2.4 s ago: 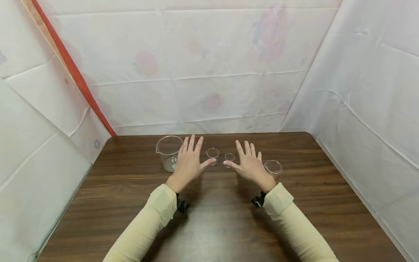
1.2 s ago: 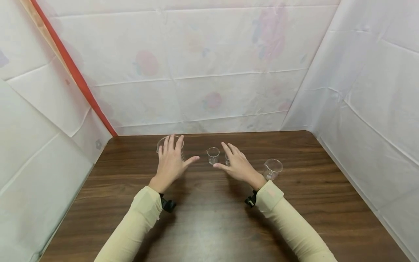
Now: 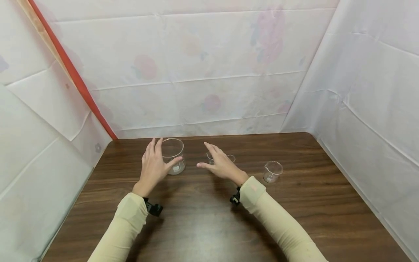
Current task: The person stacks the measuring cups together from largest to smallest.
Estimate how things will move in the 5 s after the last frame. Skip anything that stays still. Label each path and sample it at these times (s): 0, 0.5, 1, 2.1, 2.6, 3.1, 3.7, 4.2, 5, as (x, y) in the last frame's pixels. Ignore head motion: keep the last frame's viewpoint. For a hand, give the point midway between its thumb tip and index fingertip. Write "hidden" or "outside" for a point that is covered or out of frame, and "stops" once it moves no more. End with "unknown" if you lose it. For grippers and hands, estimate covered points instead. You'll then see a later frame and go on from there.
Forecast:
right hand: (194, 153) (190, 153) (186, 154) (179, 156) (174, 157) (171, 152) (170, 150) (170, 151) (174, 154)

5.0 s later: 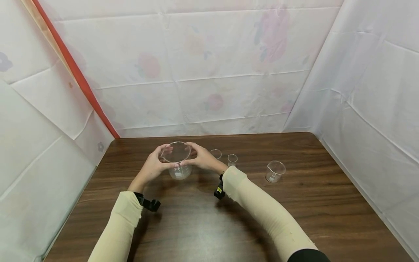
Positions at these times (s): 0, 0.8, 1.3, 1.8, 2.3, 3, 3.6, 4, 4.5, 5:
large glass beaker: (178, 160) (184, 161) (188, 162) (193, 165) (201, 170) (215, 179) (217, 187) (218, 189) stops
left hand: (168, 154) (174, 156) (178, 157) (185, 162) (193, 167) (207, 176) (211, 185) (212, 188) stops
right hand: (176, 153) (182, 155) (186, 156) (193, 160) (201, 166) (215, 176) (218, 184) (219, 187) stops

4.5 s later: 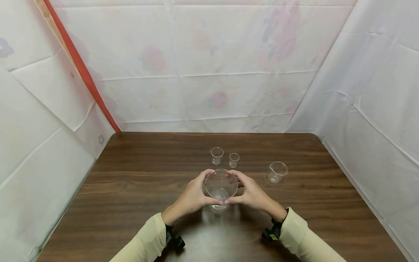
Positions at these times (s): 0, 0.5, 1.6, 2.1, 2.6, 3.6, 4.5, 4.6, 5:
right hand: (220, 187) (221, 188) (220, 189) (220, 189) (220, 189) (225, 184) (244, 167) (246, 166) (250, 165)

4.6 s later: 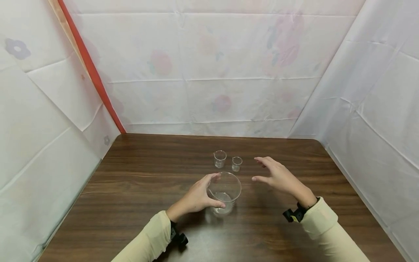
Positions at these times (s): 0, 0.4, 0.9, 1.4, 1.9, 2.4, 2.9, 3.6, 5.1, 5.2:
right hand: (248, 169) (252, 169) (263, 164) (268, 167) (271, 171) (274, 173) (274, 173) (273, 173) (269, 167) (269, 167)

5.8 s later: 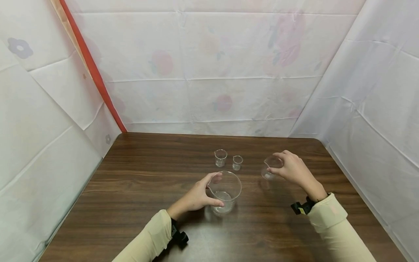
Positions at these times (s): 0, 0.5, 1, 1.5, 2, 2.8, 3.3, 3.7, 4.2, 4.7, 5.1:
medium glass beaker: (271, 167) (268, 165) (265, 163) (261, 162) (258, 162) (251, 163) (245, 165) (239, 168) (233, 173) (230, 177) (229, 180)
right hand: (266, 163) (263, 161) (259, 159) (255, 158) (250, 158) (244, 160) (238, 162) (231, 166) (224, 171) (221, 176) (220, 179)

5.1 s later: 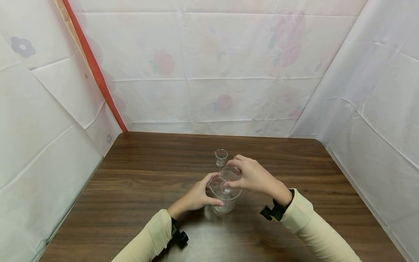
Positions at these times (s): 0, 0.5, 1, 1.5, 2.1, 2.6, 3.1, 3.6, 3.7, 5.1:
medium glass beaker: (230, 179) (228, 181) (227, 182) (226, 184) (225, 187) (224, 189) (222, 191) stops
right hand: (220, 178) (219, 180) (218, 182) (216, 182) (215, 186) (214, 188) (213, 191) (212, 193) stops

